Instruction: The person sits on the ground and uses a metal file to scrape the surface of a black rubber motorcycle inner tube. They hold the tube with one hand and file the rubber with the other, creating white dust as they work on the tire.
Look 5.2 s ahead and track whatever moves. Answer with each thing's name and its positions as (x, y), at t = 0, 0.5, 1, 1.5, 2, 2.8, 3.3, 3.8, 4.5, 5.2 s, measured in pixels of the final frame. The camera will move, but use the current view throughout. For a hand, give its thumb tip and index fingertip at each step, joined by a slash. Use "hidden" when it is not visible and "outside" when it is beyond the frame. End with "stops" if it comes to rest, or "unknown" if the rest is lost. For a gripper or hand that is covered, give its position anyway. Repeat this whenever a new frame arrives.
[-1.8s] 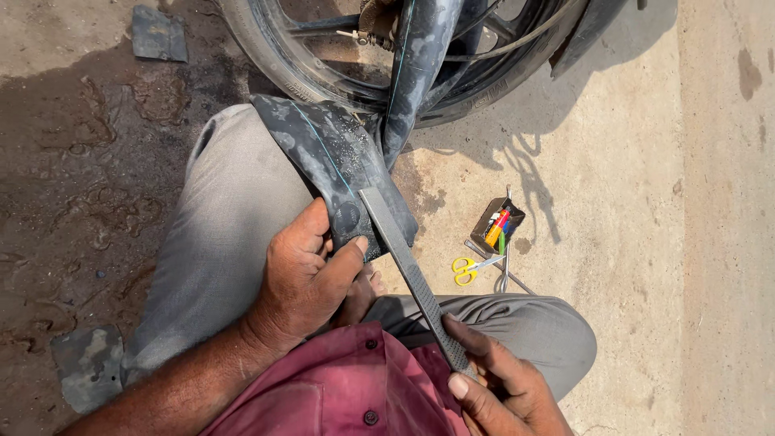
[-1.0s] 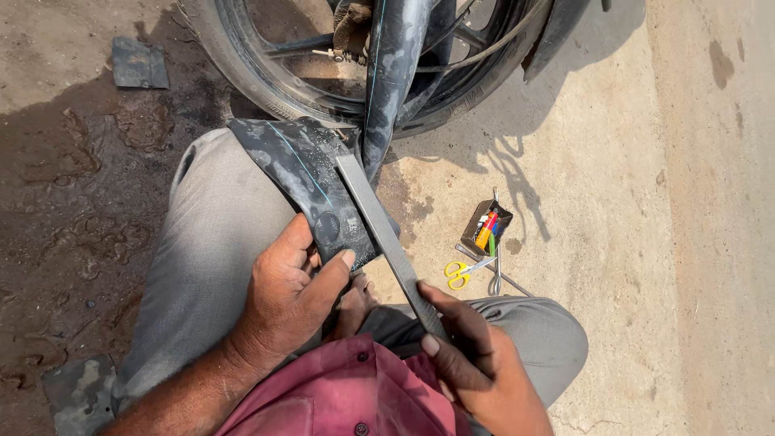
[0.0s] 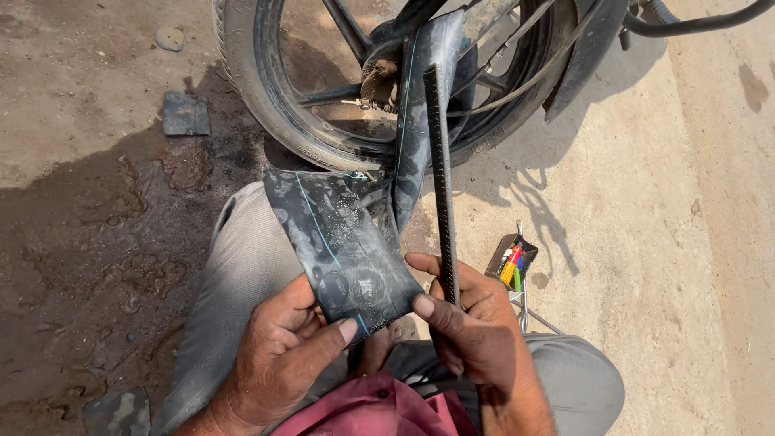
black rubber inner tube: (344, 242) (322, 243) (287, 264) (325, 236) (326, 225) (329, 219) (329, 215) (333, 217) (332, 212) (337, 212)
flat metal file: (442, 188) (443, 159) (372, 134) (408, 272) (388, 259) (386, 270) (389, 263) (408, 279) (402, 295) (430, 315)
left hand: (342, 329)/(359, 290) (308, 292)/(340, 275) (295, 338)/(306, 304) (369, 306)/(377, 284) (372, 287)/(372, 269) (374, 285)/(374, 260) (378, 282)/(374, 258) (378, 284)/(375, 253) (385, 287)/(386, 274) (382, 290)/(389, 283)
right hand: (422, 300)/(414, 263) (398, 285)/(397, 276) (378, 280)/(376, 253) (422, 377)/(434, 327) (415, 375)/(422, 322) (414, 381)/(419, 330) (418, 372)/(421, 321) (426, 375)/(434, 321) (422, 380)/(430, 328) (441, 404)/(444, 350)

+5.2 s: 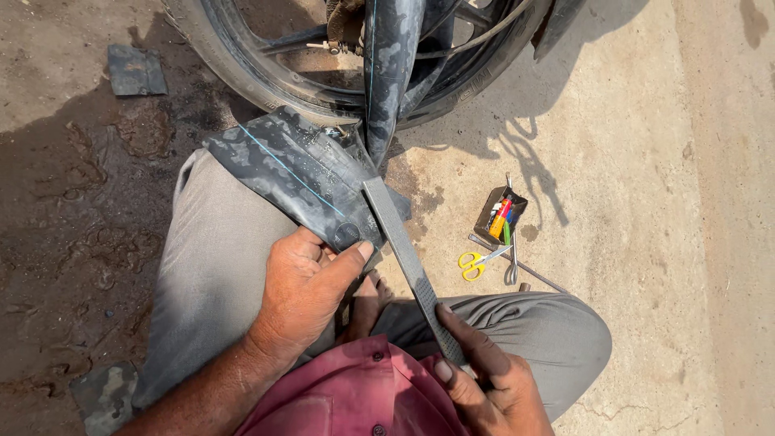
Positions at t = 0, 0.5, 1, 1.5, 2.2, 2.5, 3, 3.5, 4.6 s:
flat metal file: (415, 274) (407, 289) (387, 254) (380, 227) (415, 292) (413, 242) (418, 267) (416, 284) (380, 212)
right hand: (429, 360)/(430, 308) (423, 366)/(424, 314) (417, 355)/(423, 306) (417, 336)/(421, 284) (440, 363)/(439, 313) (439, 330)/(439, 284) (443, 354)/(439, 304) (440, 364)/(437, 314) (414, 323)/(421, 275)

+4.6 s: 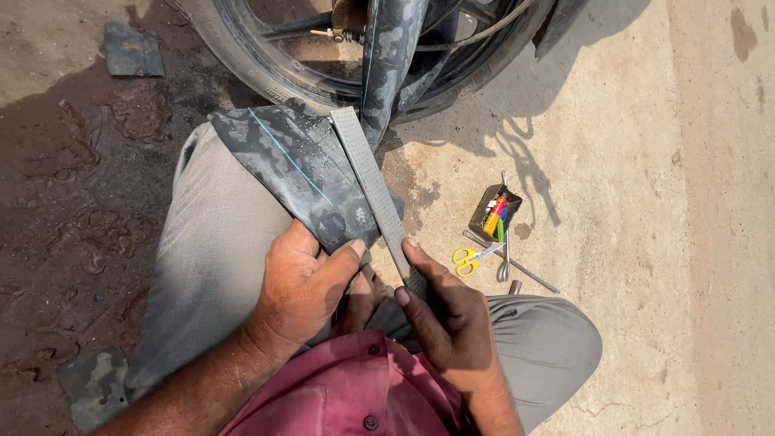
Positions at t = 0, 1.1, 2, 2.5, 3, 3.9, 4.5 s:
flat metal file: (380, 202) (405, 271) (399, 250) (393, 225) (409, 244) (418, 246) (379, 251)
left hand: (354, 251)/(359, 226) (351, 244)/(356, 211) (355, 247)/(362, 230) (357, 249)/(363, 237) (357, 242)/(360, 226) (359, 250)/(367, 229) (353, 264)/(361, 236)
right hand: (410, 312)/(418, 265) (436, 352)/(432, 305) (443, 351)/(440, 299) (437, 335)/(439, 283) (447, 340)/(446, 290) (439, 338)/(433, 288) (419, 333)/(418, 285)

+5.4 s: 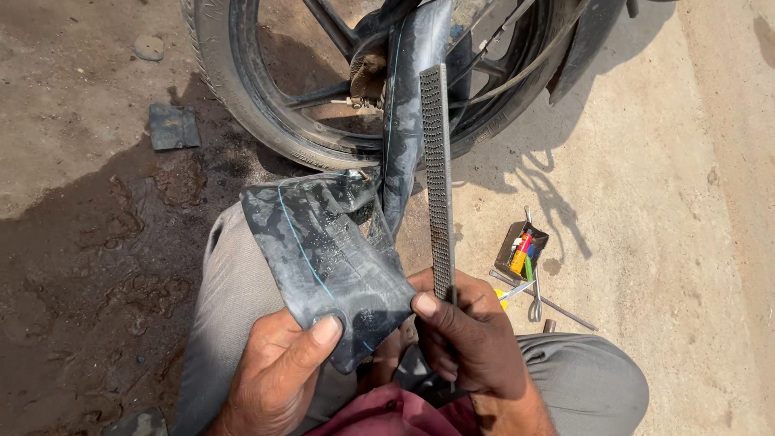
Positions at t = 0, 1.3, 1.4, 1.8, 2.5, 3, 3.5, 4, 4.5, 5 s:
black rubber inner tube: (329, 257) (322, 250) (321, 249) (316, 251) (317, 236) (331, 228) (336, 227) (325, 232) (324, 234) (331, 225)
flat metal file: (438, 184) (476, 153) (471, 156) (450, 156) (481, 172) (439, 275) (415, 304) (391, 265) (387, 263) (421, 283)
left hand: (333, 320)/(363, 307) (332, 333)/(367, 285) (332, 328)/(365, 281) (331, 328)/(366, 277) (350, 317)/(344, 253) (364, 299)/(364, 261) (371, 299)/(377, 273) stops
right hand: (429, 299)/(412, 289) (407, 280)/(421, 288) (407, 278)/(418, 286) (397, 273)/(402, 272) (457, 301)/(468, 260) (466, 382)/(470, 327) (459, 391)/(450, 337) (463, 366)/(449, 317) (459, 362)/(446, 312) (472, 366)/(460, 316)

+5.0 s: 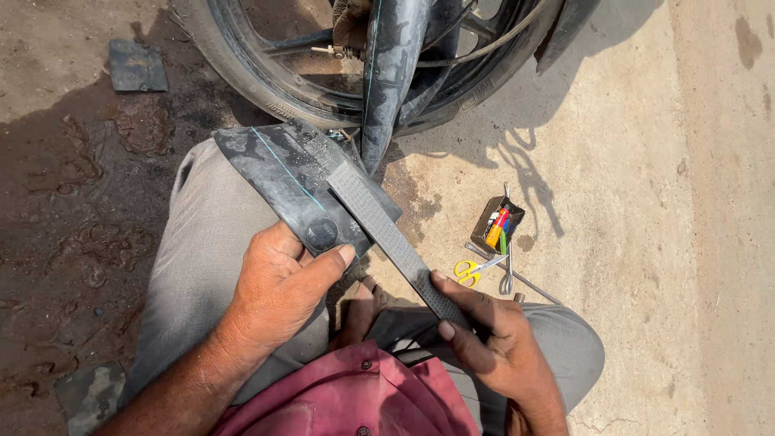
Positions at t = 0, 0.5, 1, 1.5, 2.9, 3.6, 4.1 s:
flat metal file: (396, 247) (413, 268) (384, 284) (380, 250) (383, 213) (386, 271) (378, 232)
right hand: (441, 329)/(432, 281) (440, 332)/(432, 283) (420, 343)/(417, 292) (422, 338)/(421, 285) (416, 325)/(419, 275) (416, 354)/(413, 301) (409, 340)/(413, 290)

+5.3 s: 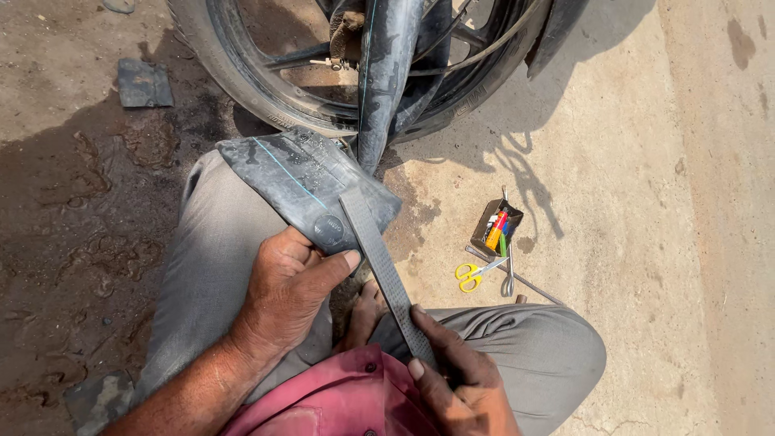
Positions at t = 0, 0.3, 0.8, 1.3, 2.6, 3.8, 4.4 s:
flat metal file: (386, 279) (409, 277) (404, 284) (390, 263) (379, 269) (409, 285) (405, 266)
left hand: (351, 257)/(358, 234) (350, 254)/(358, 233) (348, 258)/(362, 236) (347, 257)/(363, 235) (357, 259)/(362, 228) (354, 270)/(360, 232) (343, 273)/(347, 235)
right hand: (416, 350)/(413, 300) (426, 365)/(426, 313) (430, 365)/(428, 315) (415, 340)/(419, 289) (409, 348)/(408, 295) (434, 358)/(428, 307) (436, 335)/(413, 282)

